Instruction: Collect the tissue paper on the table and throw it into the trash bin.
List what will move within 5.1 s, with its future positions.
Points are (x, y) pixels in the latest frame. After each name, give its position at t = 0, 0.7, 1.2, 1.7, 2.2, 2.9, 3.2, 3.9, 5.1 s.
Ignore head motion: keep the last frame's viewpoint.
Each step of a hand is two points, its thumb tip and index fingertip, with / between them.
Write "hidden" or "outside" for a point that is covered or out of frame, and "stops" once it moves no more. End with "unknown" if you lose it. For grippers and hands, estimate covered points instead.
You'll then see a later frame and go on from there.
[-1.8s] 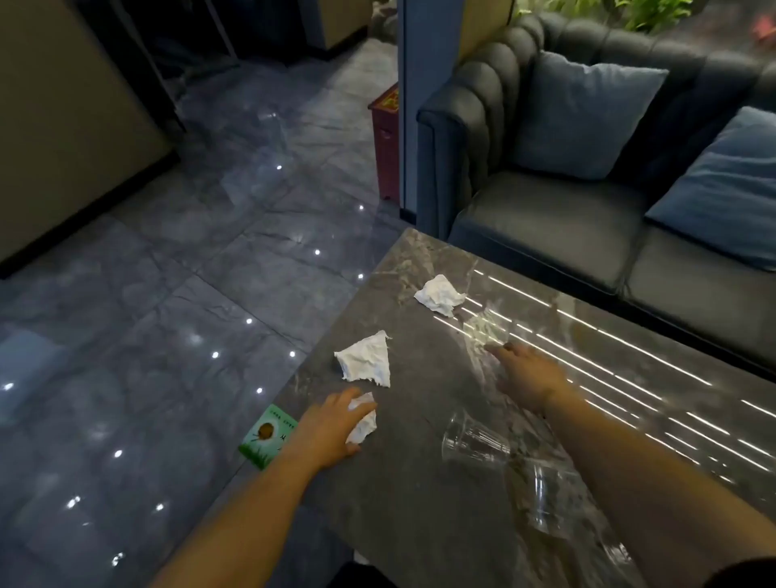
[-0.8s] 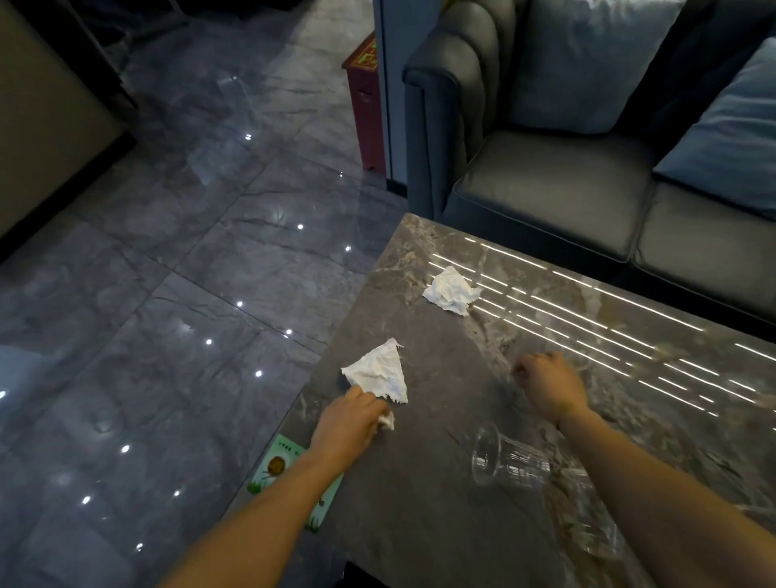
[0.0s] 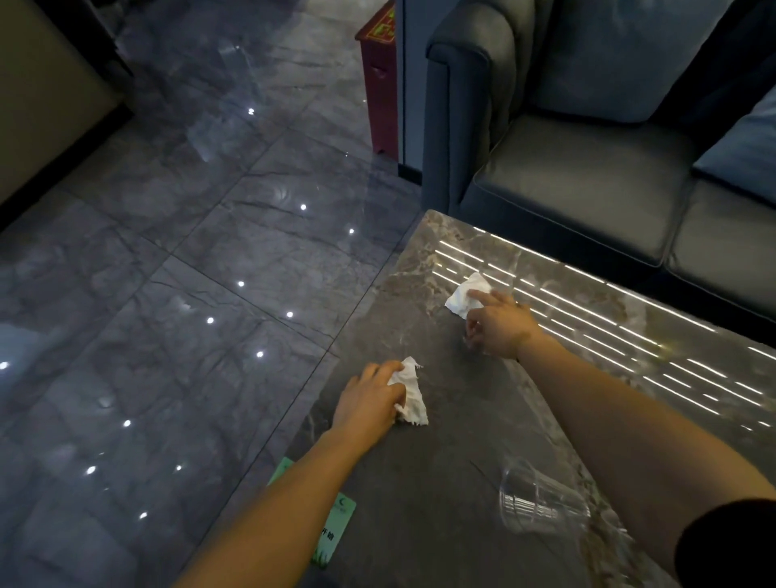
triangular white tissue: (410, 393) (389, 424) (355, 533) outside outside outside outside outside outside
crumpled white tissue: (468, 295) (452, 398) (442, 490) outside outside outside outside outside outside
left hand: (392, 405)/(396, 399) (382, 424)/(380, 402) (349, 520)/(348, 527) outside outside outside outside outside outside
right hand: (469, 341)/(466, 335) (453, 413)/(452, 387) (438, 505)/(431, 485) outside outside outside outside outside outside

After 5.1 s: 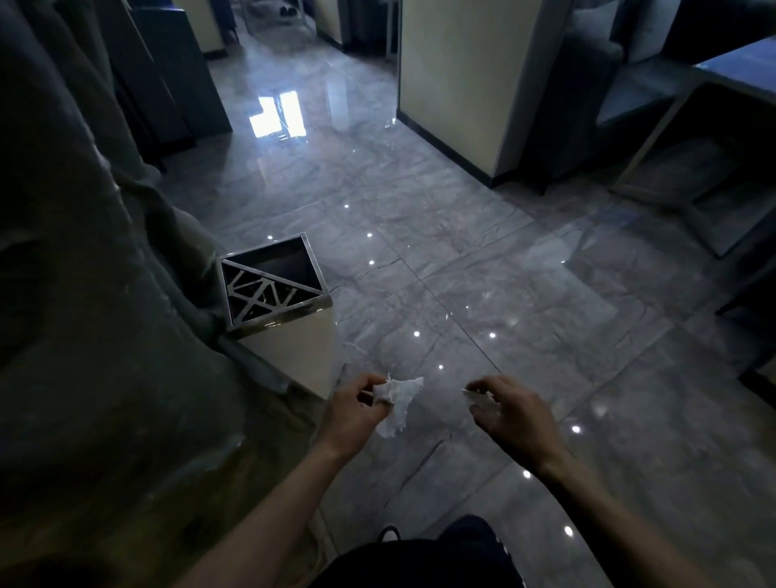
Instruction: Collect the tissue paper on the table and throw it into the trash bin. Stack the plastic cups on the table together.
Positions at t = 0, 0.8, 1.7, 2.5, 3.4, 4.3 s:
triangular white tissue: (396, 400) (369, 288) (261, 296) (245, 291) (241, 300) (241, 300)
crumpled white tissue: (481, 400) (428, 255) (305, 258) (262, 283) stops
left hand: (392, 395)/(392, 384) (363, 285)/(357, 281) (258, 296)/(249, 294) (247, 290)/(237, 290) (246, 295)/(219, 307) (296, 321)/(277, 341)
right hand: (471, 406)/(465, 387) (422, 266)/(412, 256) (304, 266)/(295, 260) (276, 289)/(265, 289) (291, 295)/(263, 278) (298, 263)/(288, 267)

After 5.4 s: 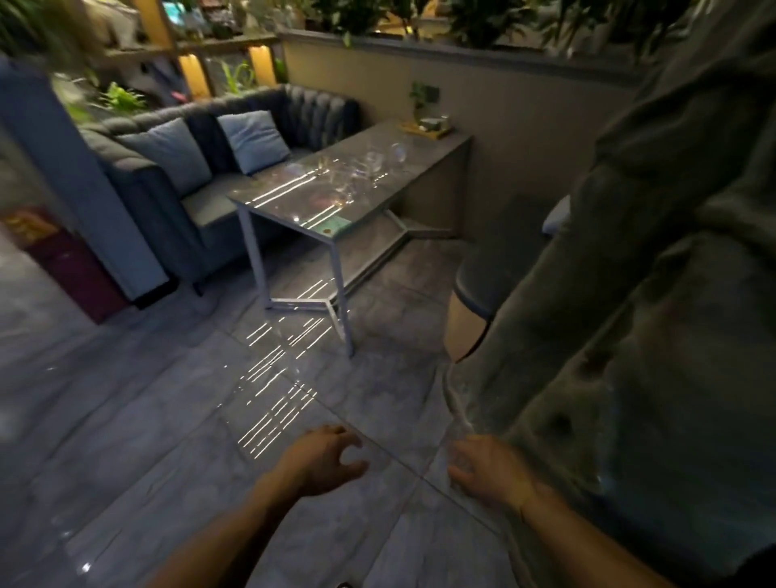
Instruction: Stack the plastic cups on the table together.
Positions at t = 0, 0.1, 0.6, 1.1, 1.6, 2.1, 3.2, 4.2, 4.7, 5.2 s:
left hand: (365, 459)/(359, 438) (344, 447)/(339, 428) (307, 394)/(302, 383) (342, 317)/(335, 312) (370, 272)/(363, 268) (370, 238)/(366, 236) (377, 189)/(371, 192) (353, 182)/(340, 186) (351, 179)/(330, 173) (349, 180)/(331, 179)
right hand: (444, 460)/(450, 453) (421, 441)/(428, 433) (384, 386)/(388, 377) (401, 308)/(404, 305) (424, 264)/(425, 261) (417, 234)/(420, 233) (414, 186)/(414, 187) (383, 168)/(382, 169) (361, 168)/(358, 160) (356, 172)/(357, 166)

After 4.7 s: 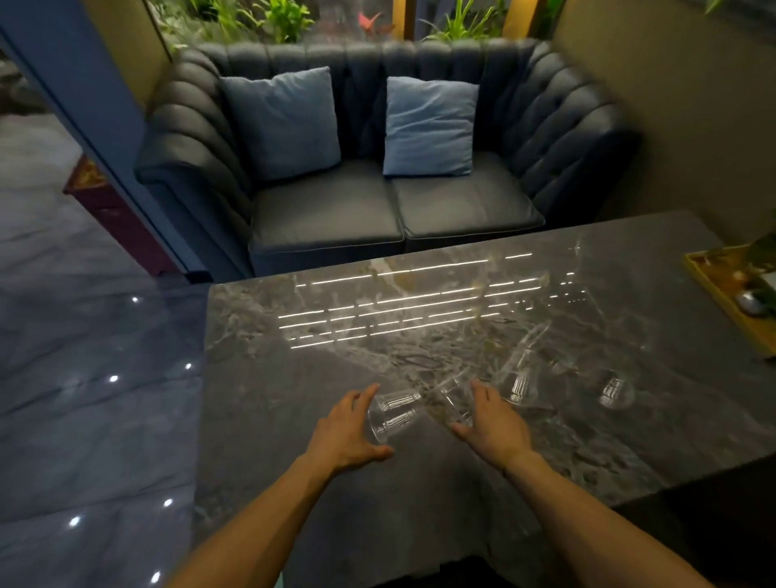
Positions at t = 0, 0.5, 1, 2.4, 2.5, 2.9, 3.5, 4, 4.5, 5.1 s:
clear plastic cup: (394, 413) (394, 414) (375, 412) (452, 439) (456, 442) (533, 448) (647, 440) (656, 434) (640, 423) (641, 423)
clear plastic cup: (455, 396) (445, 391) (447, 401) (464, 443) (468, 445) (540, 451) (660, 443) (670, 436) (653, 425) (655, 424)
clear plastic cup: (520, 384) (520, 384) (520, 384) (520, 384) (520, 384) (520, 384) (520, 371) (521, 381) (584, 391) (634, 418)
left hand: (392, 454)/(375, 384) (396, 438)/(376, 388) (391, 430)/(363, 392) (475, 476)/(457, 394) (480, 470)/(461, 398) (501, 426)/(470, 386) (551, 394)/(495, 357) (547, 397)/(501, 369) (603, 403)/(558, 360) (664, 440)/(630, 381)
right hand: (450, 424)/(471, 379) (442, 406)/(464, 379) (451, 434)/(456, 374) (438, 482)/(456, 401) (444, 481)/(463, 404) (527, 476)/(548, 411) (654, 471)/(664, 405) (671, 467)/(668, 398) (657, 459)/(651, 389) (657, 463)/(648, 386)

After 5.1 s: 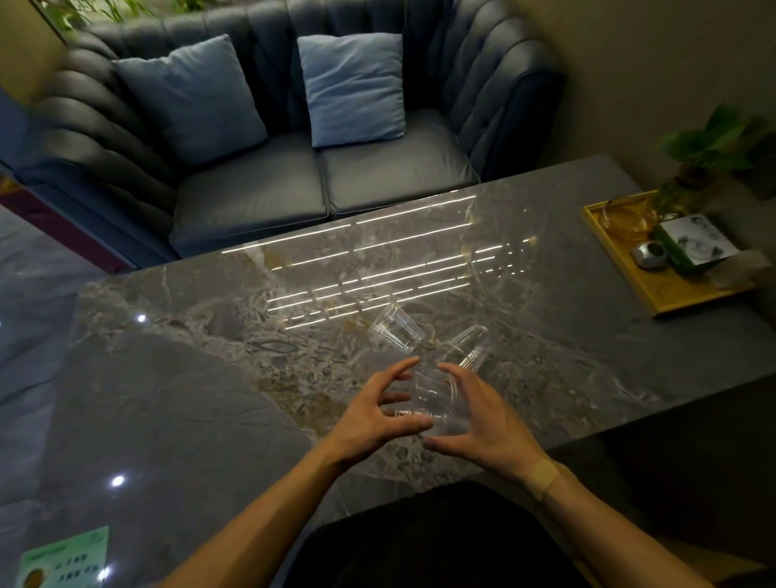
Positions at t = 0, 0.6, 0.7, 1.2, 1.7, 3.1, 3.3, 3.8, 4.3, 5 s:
clear plastic cup: (446, 400) (445, 398) (445, 399) (455, 396) (488, 384) (468, 384) (471, 384) (467, 382) (468, 396) (552, 439)
clear plastic cup: (451, 401) (449, 399) (450, 400) (459, 397) (491, 385) (473, 385) (475, 385) (472, 384) (472, 398) (556, 441)
clear plastic cup: (421, 398) (435, 397) (436, 397) (453, 396) (485, 383) (466, 383) (469, 383) (465, 381) (468, 396) (551, 438)
clear plastic cup: (396, 330) (396, 330) (396, 330) (396, 330) (398, 328) (437, 369) (449, 374) (455, 379) (463, 396) (545, 438)
left hand: (431, 422)/(418, 359) (456, 432)/(439, 360) (457, 432)/(441, 361) (419, 346)/(403, 338) (409, 303)/(372, 305) (448, 385)/(433, 335) (457, 394)/(447, 344) (477, 405)/(469, 348) (478, 378)/(463, 345) (488, 372)/(446, 335)
right hand: (421, 445)/(435, 363) (426, 447)/(439, 364) (426, 446)/(439, 362) (438, 436)/(458, 360) (465, 419)/(493, 348) (444, 423)/(466, 347) (445, 423)/(467, 347) (443, 422)/(463, 344) (448, 429)/(471, 357) (525, 466)/(564, 403)

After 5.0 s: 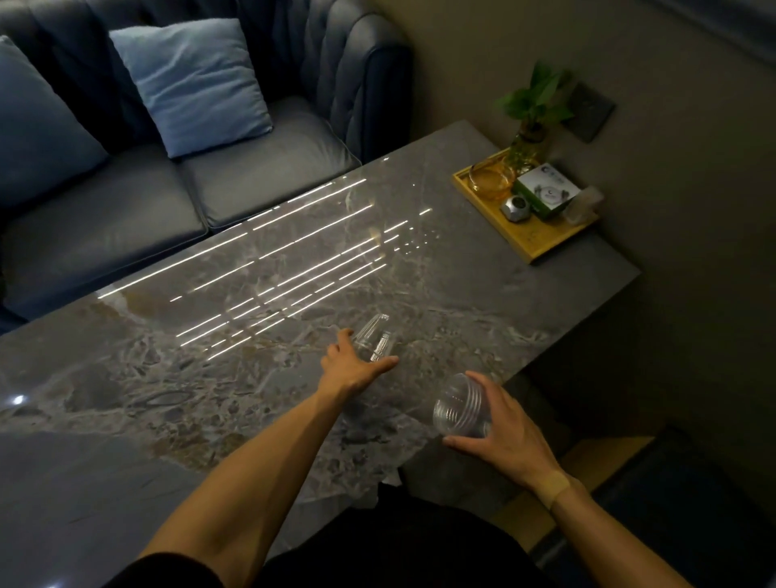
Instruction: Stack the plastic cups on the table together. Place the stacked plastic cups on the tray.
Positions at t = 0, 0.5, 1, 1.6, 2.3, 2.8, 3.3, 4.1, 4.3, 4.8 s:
clear plastic cup: (461, 407) (447, 397) (403, 392) (382, 403) (335, 420) (321, 449) (374, 458) (595, 457) (610, 452) (615, 380)
clear plastic cup: (464, 409) (451, 398) (407, 393) (386, 404) (339, 421) (323, 450) (374, 460) (594, 460) (609, 455) (614, 382)
clear plastic cup: (460, 407) (446, 397) (402, 392) (379, 404) (335, 420) (321, 449) (374, 458) (595, 457) (610, 452) (615, 380)
clear plastic cup: (458, 406) (444, 396) (398, 392) (375, 406) (329, 422) (312, 451) (369, 462) (604, 462) (619, 456) (623, 380)
clear plastic cup: (373, 338) (356, 343) (336, 370) (352, 405) (327, 420) (314, 448) (372, 458) (600, 460) (615, 455) (620, 380)
left hand: (396, 358)/(351, 332) (371, 355)/(336, 327) (336, 374)/(320, 330) (375, 423)/(358, 362) (347, 449)/(340, 380) (331, 480)/(339, 406) (386, 502)/(396, 408) (579, 498)/(576, 415) (594, 491)/(585, 411) (611, 410)/(602, 348)
right hand: (442, 442)/(465, 370) (430, 433)/(451, 360) (390, 435)/(402, 352) (365, 453)/(379, 362) (318, 470)/(342, 378) (308, 497)/(335, 407) (343, 501)/(395, 415) (581, 503)/(621, 431) (605, 494)/(633, 429) (604, 409)/(631, 359)

